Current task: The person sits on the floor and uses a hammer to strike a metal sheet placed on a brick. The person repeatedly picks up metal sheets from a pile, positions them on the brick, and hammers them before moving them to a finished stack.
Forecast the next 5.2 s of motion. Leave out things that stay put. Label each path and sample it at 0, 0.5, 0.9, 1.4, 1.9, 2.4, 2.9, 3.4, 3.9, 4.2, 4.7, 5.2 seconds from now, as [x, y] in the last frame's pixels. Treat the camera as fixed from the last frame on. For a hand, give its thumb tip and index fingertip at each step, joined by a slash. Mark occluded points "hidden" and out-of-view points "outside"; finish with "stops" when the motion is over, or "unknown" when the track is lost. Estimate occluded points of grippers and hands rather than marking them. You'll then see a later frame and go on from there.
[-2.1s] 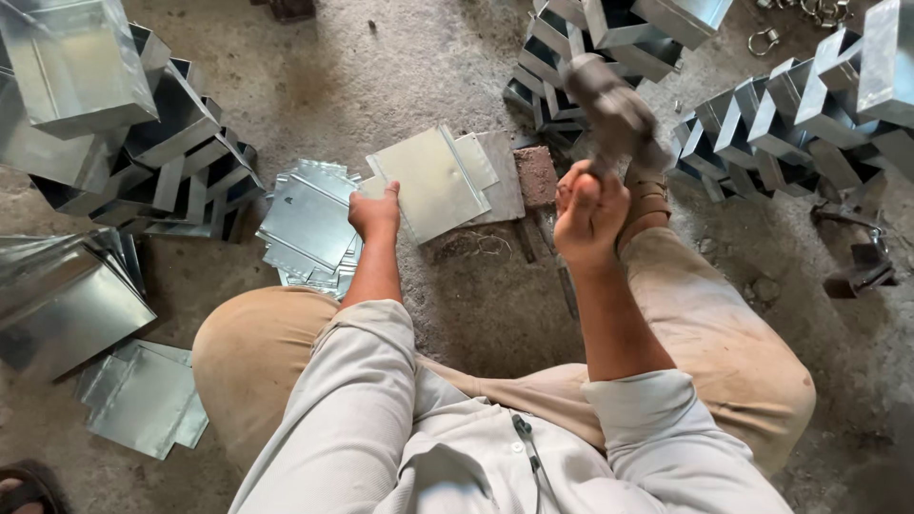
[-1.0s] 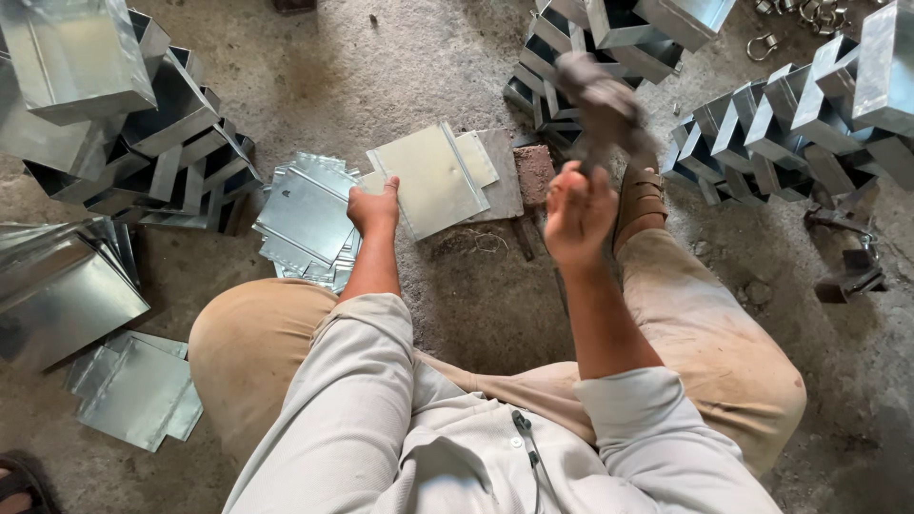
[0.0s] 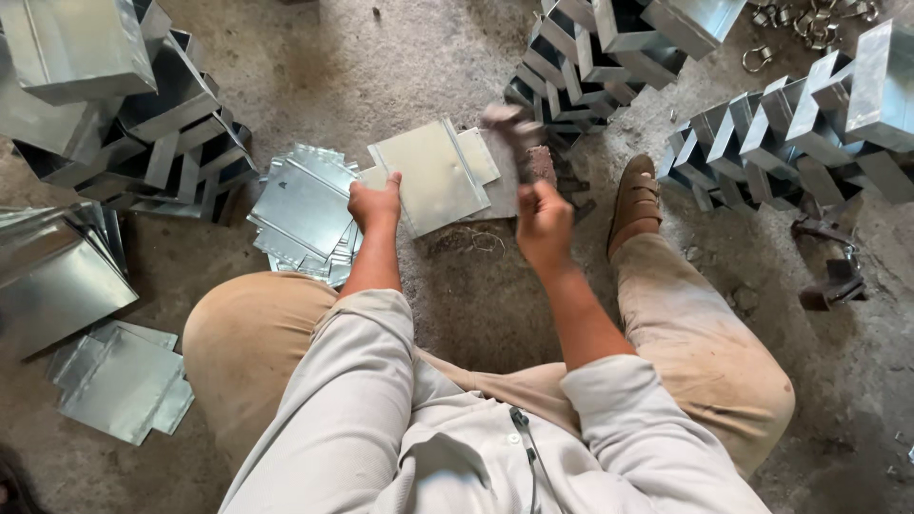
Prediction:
hammer: [521, 154] [526, 162] [510, 192] [571, 204] [633, 195] [673, 191] [649, 144] [565, 125] [520, 150] [576, 201] [641, 182] [665, 115]
notched metal sheet: [430, 176] [428, 179] [435, 177] [439, 185] [438, 186] [439, 187] [438, 187] [442, 188] stops
left hand: [399, 174]/[362, 186] [401, 177]/[361, 188] [404, 173]/[366, 185] [410, 177]/[370, 186] [410, 178]/[370, 188] [413, 179]/[375, 187] [413, 177]/[375, 188] [415, 181]/[376, 188] stops
right hand: [523, 194]/[529, 211] [518, 193]/[523, 206] [499, 211]/[507, 219] [540, 228]/[535, 224] [596, 228]/[580, 205] [603, 213]/[585, 203] [598, 204]/[576, 189] [562, 183]/[549, 199] [526, 198]/[528, 205] [538, 220]/[539, 208] [593, 217]/[579, 199] [594, 177]/[577, 176]

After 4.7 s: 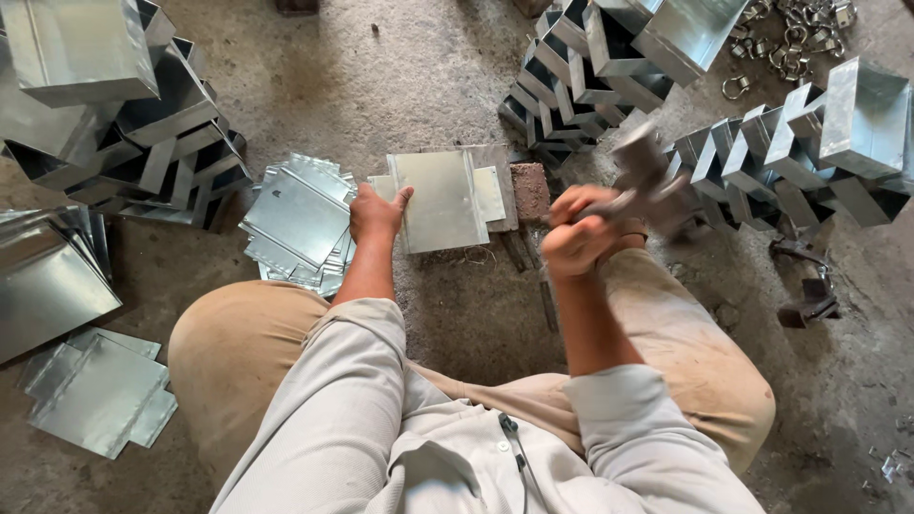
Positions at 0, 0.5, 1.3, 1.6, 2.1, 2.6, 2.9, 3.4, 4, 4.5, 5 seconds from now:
hammer: [631, 197] [656, 134] [487, 199] [632, 104] [557, 122] [517, 146] [590, 196] [665, 157] [636, 175] [636, 89] [589, 87]
right hand: [585, 228]/[571, 210] [587, 189]/[570, 189] [490, 222]/[500, 232] [582, 179]/[565, 183] [544, 180]/[548, 203] [519, 192]/[526, 206] [530, 217]/[531, 213] [594, 193]/[584, 189] [570, 198]/[561, 196] [576, 174]/[566, 176] [557, 164]/[555, 174]

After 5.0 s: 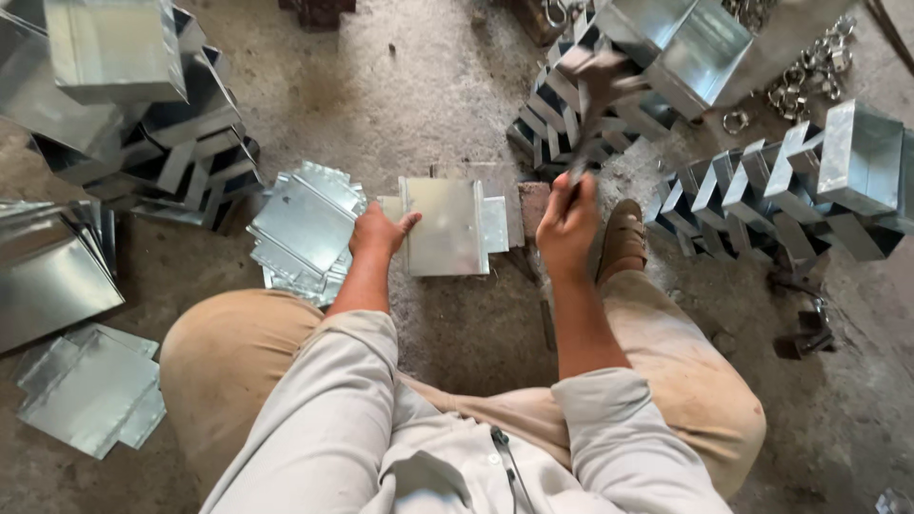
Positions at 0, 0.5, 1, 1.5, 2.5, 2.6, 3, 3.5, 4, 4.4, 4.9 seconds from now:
hammer: [593, 114] [510, 167] [531, 217] [542, 227] [839, 315] [823, 392] [536, 199] [523, 214] [511, 235] [566, 244] [606, 263]
notched metal sheet: [443, 226] [443, 228] [444, 225] [478, 163] [437, 199] [431, 195] [424, 188] [427, 199] [430, 210] stops
left hand: [422, 218]/[378, 215] [422, 219]/[378, 217] [412, 208]/[380, 209] [425, 185]/[424, 180] [406, 209]/[375, 200] [409, 207]/[361, 200] [404, 214]/[349, 209] [406, 214]/[352, 208] [407, 217]/[353, 208] stops
right hand: [560, 186]/[558, 195] [512, 215]/[519, 211] [524, 240]/[526, 248] [535, 238]/[536, 250] [712, 271]/[732, 267] [712, 294]/[722, 300] [538, 233]/[545, 229] [519, 250]/[528, 243] [511, 257]/[519, 246] [538, 246]/[543, 240] [562, 248]/[570, 253]

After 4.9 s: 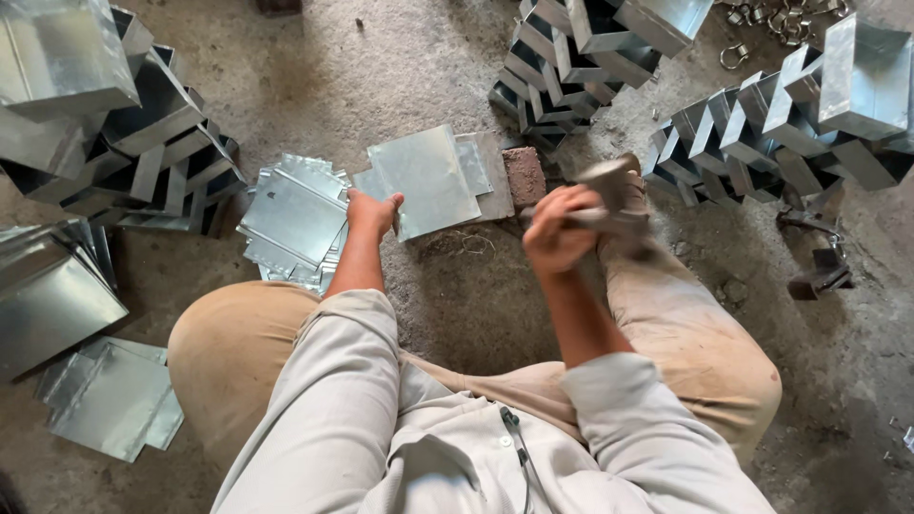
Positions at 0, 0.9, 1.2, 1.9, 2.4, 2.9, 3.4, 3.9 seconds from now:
hammer: [600, 214] [549, 146] [559, 206] [504, 176] [493, 195] [487, 192] [537, 186] [590, 177]
left hand: [400, 198]/[345, 194] [399, 204]/[333, 179] [401, 207]/[337, 183] [404, 210]/[338, 185] [405, 207]/[338, 183] [404, 213]/[352, 171] [405, 211]/[362, 170] [404, 210]/[363, 169]
right hand: [553, 204]/[562, 208] [537, 183]/[540, 178] [525, 213]/[530, 212] [508, 215]/[517, 198] [503, 225]/[509, 206] [497, 230]/[505, 209] [519, 201]/[520, 204] [535, 190]/[543, 191]

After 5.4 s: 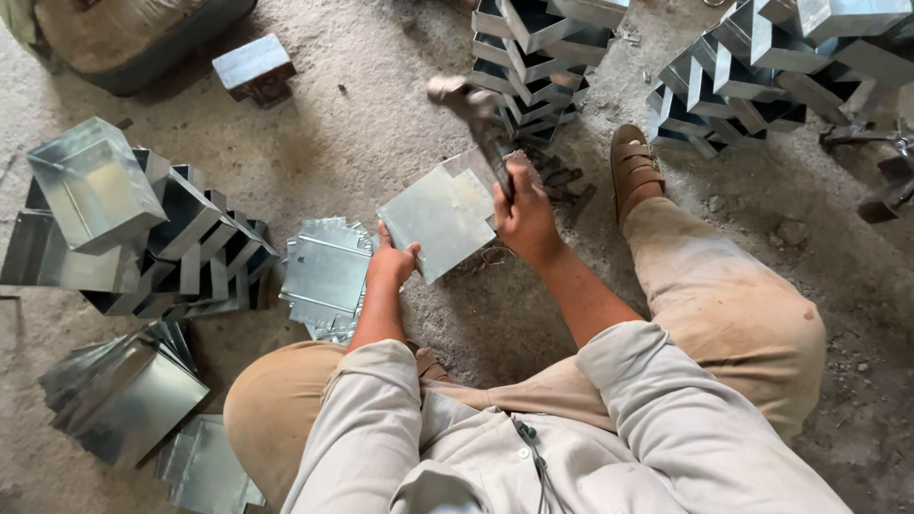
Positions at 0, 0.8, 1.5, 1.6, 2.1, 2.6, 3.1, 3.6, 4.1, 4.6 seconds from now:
hammer: [481, 131] [474, 171] [486, 165] [494, 158] [521, 192] [532, 194] [532, 189] [526, 177] [521, 202] [521, 202]
notched metal sheet: [437, 223] [437, 222] [440, 210] [441, 206] [443, 201] [356, 175] [118, 387] [264, 450] stops
left hand: [415, 246]/[371, 220] [417, 247]/[375, 221] [415, 236]/[359, 221] [417, 230]/[361, 234] [403, 220]/[398, 227] [304, 234]/[315, 227] [190, 413]/[202, 390] [268, 258]/[272, 255] [233, 288]/[242, 283] [353, 293]/[370, 299]
right hand: [497, 187]/[505, 172] [497, 198]/[497, 222] [509, 207]/[515, 191] [510, 202]/[518, 186] [537, 231]/[539, 220] [538, 217]/[549, 205] [551, 220]/[565, 212] [562, 204]/[572, 190] [583, 194]/[588, 166] [564, 203]/[562, 185]

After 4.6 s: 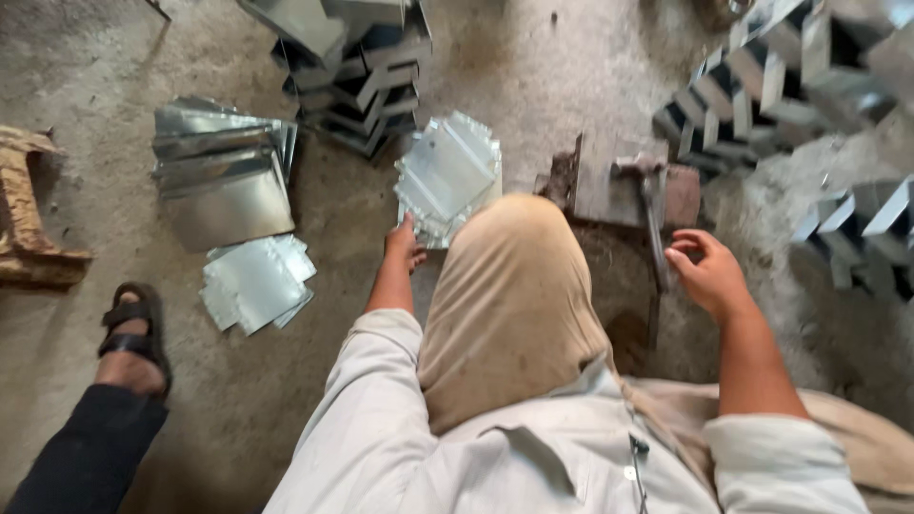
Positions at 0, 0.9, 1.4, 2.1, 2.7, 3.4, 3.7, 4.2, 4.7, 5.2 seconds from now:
hammer: [650, 211] [650, 211] [650, 211] [650, 211] [650, 211] [625, 245] [729, 192] [730, 246] [792, 278] outside
notched metal sheet with dark mark: [447, 167] [440, 150] [476, 157] [683, 193] [590, 273] [593, 209] [595, 186] [607, 170] [616, 167] [616, 166]
left hand: [409, 207]/[416, 222] [413, 177]/[416, 185] [415, 126]/[412, 127] [465, 68]/[470, 60] [455, 186]/[458, 186] [463, 187]/[459, 179] [495, 185]/[465, 177] [533, 183]/[486, 174] [538, 182]/[489, 167] [538, 172]/[489, 155]
right hand: [668, 253]/[675, 237] [700, 271]/[704, 255] [730, 275]/[733, 250] [708, 300]/[715, 270] [660, 329]/[663, 300] [621, 274]/[629, 276] [690, 251]/[689, 266] [683, 246]/[678, 253] [712, 268]/[707, 264] [856, 277]/[862, 272]

